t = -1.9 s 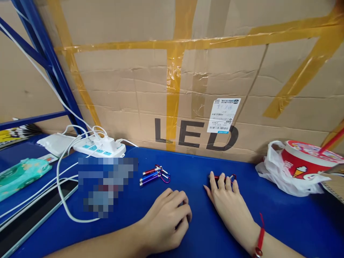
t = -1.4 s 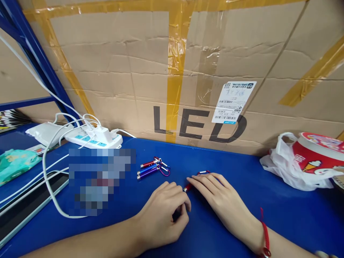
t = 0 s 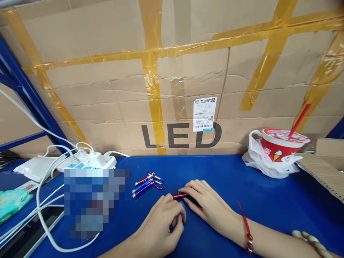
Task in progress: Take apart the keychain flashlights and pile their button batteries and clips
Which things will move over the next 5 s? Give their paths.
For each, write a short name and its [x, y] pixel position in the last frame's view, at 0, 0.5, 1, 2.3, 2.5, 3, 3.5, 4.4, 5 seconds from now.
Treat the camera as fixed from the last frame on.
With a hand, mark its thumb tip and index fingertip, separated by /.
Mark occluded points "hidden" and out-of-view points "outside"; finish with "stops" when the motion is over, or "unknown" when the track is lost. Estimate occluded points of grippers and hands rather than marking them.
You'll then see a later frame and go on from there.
red keychain flashlight: [180, 196] [183, 200] [184, 204] [181, 198] [182, 197] [185, 201] [185, 197] [186, 197] [188, 198]
left hand: [175, 219]/[182, 225] [173, 204]/[179, 213] [172, 203]/[180, 209] [175, 195]/[178, 200] [175, 196]/[180, 196] [178, 202]/[182, 200] [176, 197]/[179, 197] [175, 191]/[177, 192] [172, 186]/[176, 193]
right hand: [185, 199]/[178, 194] [184, 204]/[177, 201] [184, 208]/[179, 208] [184, 202]/[177, 198] [184, 201]/[178, 193] [185, 203]/[181, 205] [184, 202]/[176, 196] [183, 202]/[174, 198] [183, 200]/[180, 203]

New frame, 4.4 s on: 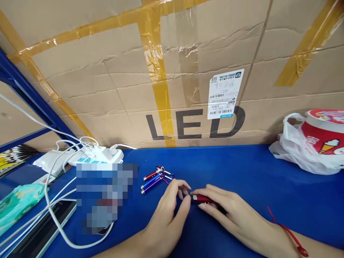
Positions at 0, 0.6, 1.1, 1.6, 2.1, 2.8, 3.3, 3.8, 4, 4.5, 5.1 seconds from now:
red keychain flashlight: [202, 199] [205, 199] [205, 201] [207, 206] [205, 201] [205, 204] stops
left hand: [188, 192]/[191, 192] [185, 186]/[190, 193] [183, 185]/[190, 194] [183, 186]/[190, 193] [184, 186]/[190, 194] stops
right hand: [199, 205]/[188, 198] [198, 202]/[194, 204] [198, 205]/[195, 208] [197, 213]/[195, 212] [200, 206]/[194, 207] [200, 207]/[194, 209] [200, 208]/[194, 207] [199, 209]/[192, 206] [200, 206]/[194, 207] [199, 211]/[191, 207] [200, 210]/[193, 209]

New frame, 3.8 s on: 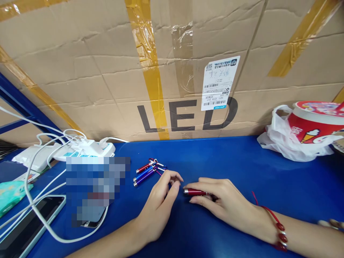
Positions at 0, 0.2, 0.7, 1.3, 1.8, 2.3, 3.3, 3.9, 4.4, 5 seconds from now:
left hand: [179, 180]/[182, 185] [178, 179]/[182, 184] [178, 179]/[182, 185] [178, 178]/[182, 185] [183, 183]/[184, 186] [186, 201]/[180, 206] [170, 177]/[173, 183] [164, 174]/[172, 179] [166, 174]/[173, 179] [167, 174]/[173, 180]
right hand: [190, 197]/[183, 195] [191, 195]/[185, 196] [190, 199]/[183, 196] [191, 198]/[184, 198] [190, 201]/[184, 198] [190, 204]/[182, 192] [188, 197]/[190, 199] [187, 204]/[188, 202] [188, 199]/[183, 198] [186, 207]/[188, 204]

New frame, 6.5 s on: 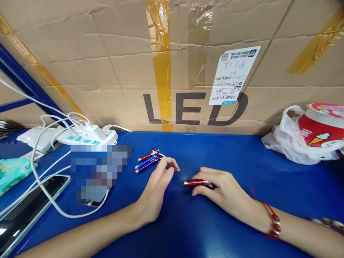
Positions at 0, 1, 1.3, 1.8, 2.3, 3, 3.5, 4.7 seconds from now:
red keychain flashlight: [196, 183] [196, 181] [195, 180] [193, 179] [195, 177] [178, 178] [158, 172] [237, 166]
red carabiner clip: hidden hidden hidden hidden hidden [192, 175] [169, 165] [256, 180]
bunch of blue and red keychain flashlights: [148, 161] [148, 161] [148, 161] [148, 161] [148, 161] [148, 161] [157, 156] [250, 167]
left hand: [172, 164]/[177, 171] [171, 164]/[178, 171] [183, 175]/[188, 166] [168, 164]/[175, 149] [171, 171]/[177, 151] [181, 180]/[177, 182] [162, 167]/[150, 153] [258, 176]/[251, 148]
right hand: [190, 187]/[187, 189] [189, 186]/[187, 187] [190, 185]/[186, 184] [189, 184]/[183, 183] [189, 184]/[186, 183] [193, 185]/[179, 177] [192, 184]/[182, 174] outside

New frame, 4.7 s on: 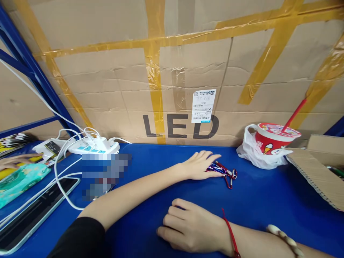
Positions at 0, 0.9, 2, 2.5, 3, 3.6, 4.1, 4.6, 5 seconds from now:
red keychain flashlight: [214, 171] [214, 174] [216, 176] [191, 181] [169, 189] [158, 180] stops
red carabiner clip: [229, 182] [229, 183] [230, 186] [206, 181] [184, 185] [167, 175] [163, 180] [166, 180] [168, 173]
left hand: [223, 175]/[221, 155] [199, 162]/[201, 161] [214, 178]/[211, 172] [188, 184]/[184, 183] [169, 192]/[169, 186] [159, 179]/[161, 183] [155, 175]/[159, 180] [156, 176]/[160, 181] [159, 177]/[164, 176]
right hand: [164, 234]/[162, 232] [230, 165]/[219, 163] [221, 154]/[231, 164] [203, 158]/[212, 165] [180, 188]/[177, 187] [161, 175]/[155, 168] [160, 183]/[152, 171] [162, 181]/[160, 185] [166, 172]/[163, 177]

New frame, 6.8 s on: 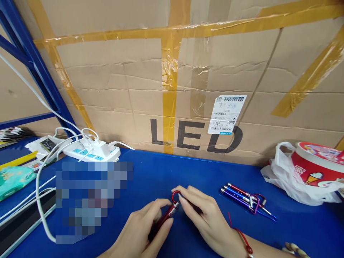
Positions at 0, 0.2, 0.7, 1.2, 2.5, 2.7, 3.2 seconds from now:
red keychain flashlight: [166, 216] [172, 226] [180, 235] [168, 207] [173, 206] [178, 206] [171, 208]
red carabiner clip: [176, 196] [178, 191] [174, 194] hidden [168, 200] [168, 200] [167, 192]
left hand: [169, 219]/[173, 206] [165, 215]/[174, 204] [182, 247]/[177, 227] [165, 212]/[170, 210] [167, 221]/[170, 211] [165, 221]/[166, 214] [161, 207]/[169, 202]
right hand: [181, 199]/[169, 197] [182, 195]/[173, 196] [178, 192]/[169, 187] [178, 189]/[172, 197] [180, 190]/[178, 178] [182, 187]/[180, 178] [175, 197]/[171, 189]

